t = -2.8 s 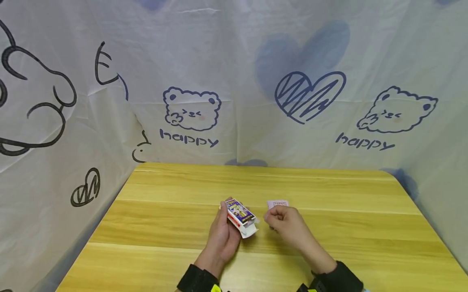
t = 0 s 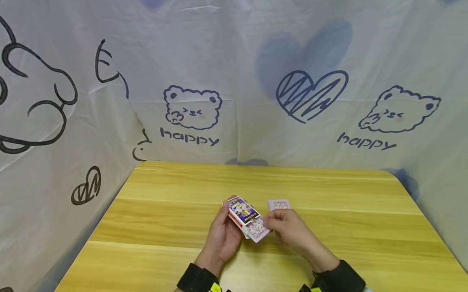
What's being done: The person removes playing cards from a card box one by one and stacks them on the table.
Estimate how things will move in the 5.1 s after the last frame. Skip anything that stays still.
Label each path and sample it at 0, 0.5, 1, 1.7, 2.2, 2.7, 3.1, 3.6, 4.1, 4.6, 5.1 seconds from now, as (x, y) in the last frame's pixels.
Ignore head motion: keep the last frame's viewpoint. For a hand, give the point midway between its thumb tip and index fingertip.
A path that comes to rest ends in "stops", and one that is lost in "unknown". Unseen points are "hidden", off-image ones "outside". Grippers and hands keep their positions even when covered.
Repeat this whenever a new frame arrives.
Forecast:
red-backed playing card: (256, 228) (257, 231) (259, 232) (264, 226) (287, 206) (283, 213) stops
right hand: (260, 220) (258, 223) (261, 223) (268, 218) (289, 205) (289, 215) (284, 209) (256, 225) stops

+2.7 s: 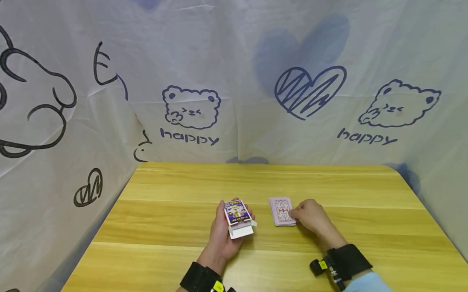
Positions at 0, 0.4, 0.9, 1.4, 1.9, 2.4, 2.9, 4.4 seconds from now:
purple playing card box: (238, 216) (239, 215) (244, 213) (247, 214) (245, 212) (244, 212) (244, 213) (240, 218)
red-backed playing card: hidden hidden hidden hidden (255, 226) (256, 231) (259, 236) (285, 208)
right hand: (290, 213) (285, 206) (257, 223) (259, 221) (260, 220) (259, 223) (261, 227) (288, 207)

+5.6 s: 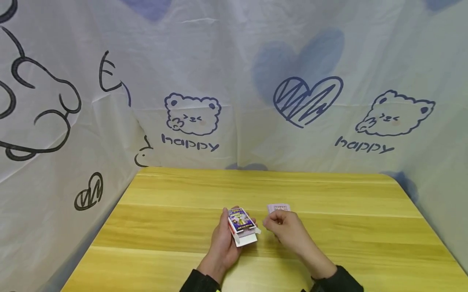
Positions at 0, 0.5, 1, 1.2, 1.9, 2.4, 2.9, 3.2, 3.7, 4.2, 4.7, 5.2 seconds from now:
purple playing card box: (241, 223) (244, 221) (245, 220) (244, 219) (242, 218) (243, 218) (242, 218) (241, 217) (238, 217) (232, 216) (229, 220) (232, 221)
red-backed playing card: hidden hidden hidden (250, 233) (250, 233) (252, 235) (254, 239) (255, 241) (255, 240) (262, 233) (278, 212) (288, 209)
left hand: (229, 204) (229, 202) (232, 202) (230, 201) (229, 200) (229, 200) (228, 200) (228, 201) (225, 200) (220, 201) stops
right hand: (262, 219) (254, 230) (254, 228) (255, 228) (255, 227) (255, 226) (256, 229) (257, 231) (258, 232) (265, 226) (282, 209) (290, 208)

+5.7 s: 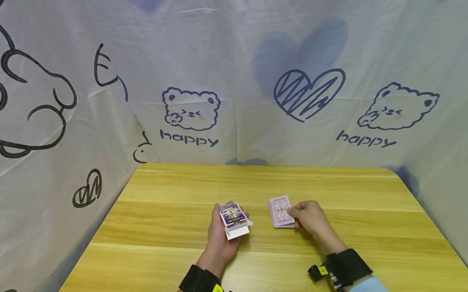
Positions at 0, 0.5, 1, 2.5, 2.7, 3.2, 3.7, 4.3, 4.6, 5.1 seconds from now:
purple playing card box: (233, 218) (234, 218) (234, 218) (249, 216) (250, 216) (247, 215) (248, 215) (241, 213) (237, 213) (232, 214)
red-backed playing card: hidden hidden hidden hidden hidden (255, 228) (258, 230) (256, 235) (257, 235) (266, 214)
left hand: (223, 200) (224, 200) (224, 200) (233, 199) (234, 199) (231, 199) (231, 199) (227, 197) (224, 198) (219, 198)
right hand: (286, 209) (287, 211) (287, 212) (260, 223) (260, 223) (258, 223) (260, 223) (261, 227) (262, 228) (272, 211)

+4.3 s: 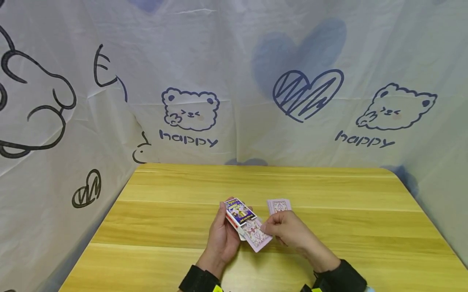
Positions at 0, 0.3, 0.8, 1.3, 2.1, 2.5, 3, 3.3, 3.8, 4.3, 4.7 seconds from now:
purple playing card box: (240, 213) (236, 213) (231, 214) (232, 216) (234, 217) (234, 218) (235, 218) (234, 218) (247, 215) (250, 217) (252, 217)
red-backed playing card: (255, 234) (255, 235) (265, 214) (277, 206) (282, 211) (282, 212) (281, 212) (279, 206) stops
left hand: (226, 197) (223, 198) (218, 198) (221, 200) (222, 199) (222, 199) (223, 199) (223, 199) (231, 198) (235, 199) (236, 200)
right hand: (260, 227) (261, 228) (272, 211) (282, 206) (287, 211) (287, 213) (287, 213) (286, 209) (266, 218) (261, 225) (263, 222)

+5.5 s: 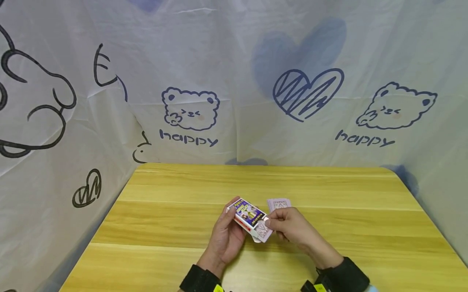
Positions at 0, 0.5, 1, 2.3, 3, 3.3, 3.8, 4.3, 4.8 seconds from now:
purple playing card box: (249, 215) (247, 214) (244, 213) (237, 217) (237, 217) (238, 217) (243, 216) (246, 215) (247, 215)
red-backed playing card: (261, 230) (263, 228) (262, 230) (285, 207) (283, 212) stops
right hand: (263, 221) (265, 220) (264, 223) (289, 205) (288, 212) (288, 211) (272, 211) (257, 226) (257, 222)

